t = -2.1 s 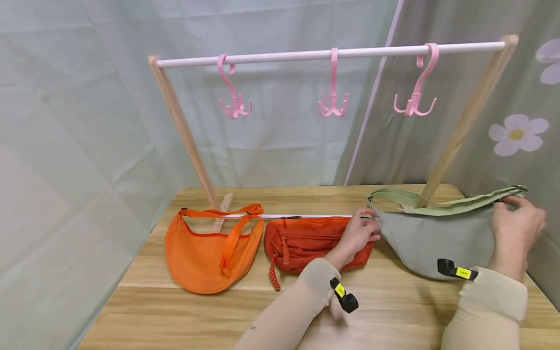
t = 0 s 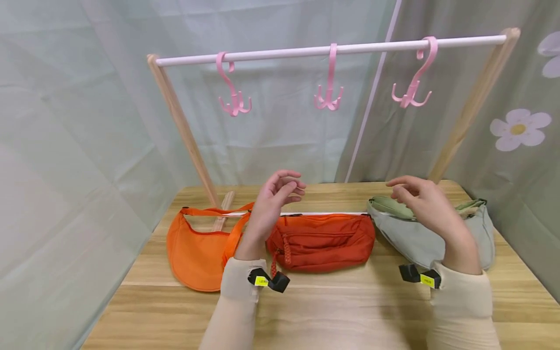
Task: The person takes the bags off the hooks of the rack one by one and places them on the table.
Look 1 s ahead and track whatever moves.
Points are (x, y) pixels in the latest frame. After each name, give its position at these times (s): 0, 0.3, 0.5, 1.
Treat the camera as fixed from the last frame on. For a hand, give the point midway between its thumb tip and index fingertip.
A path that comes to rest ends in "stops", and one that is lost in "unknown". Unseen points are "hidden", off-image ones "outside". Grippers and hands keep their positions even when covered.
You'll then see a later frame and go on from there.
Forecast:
left hand: (290, 180) (275, 178) (268, 177) (267, 176)
right hand: (381, 187) (352, 185) (346, 183) (345, 184)

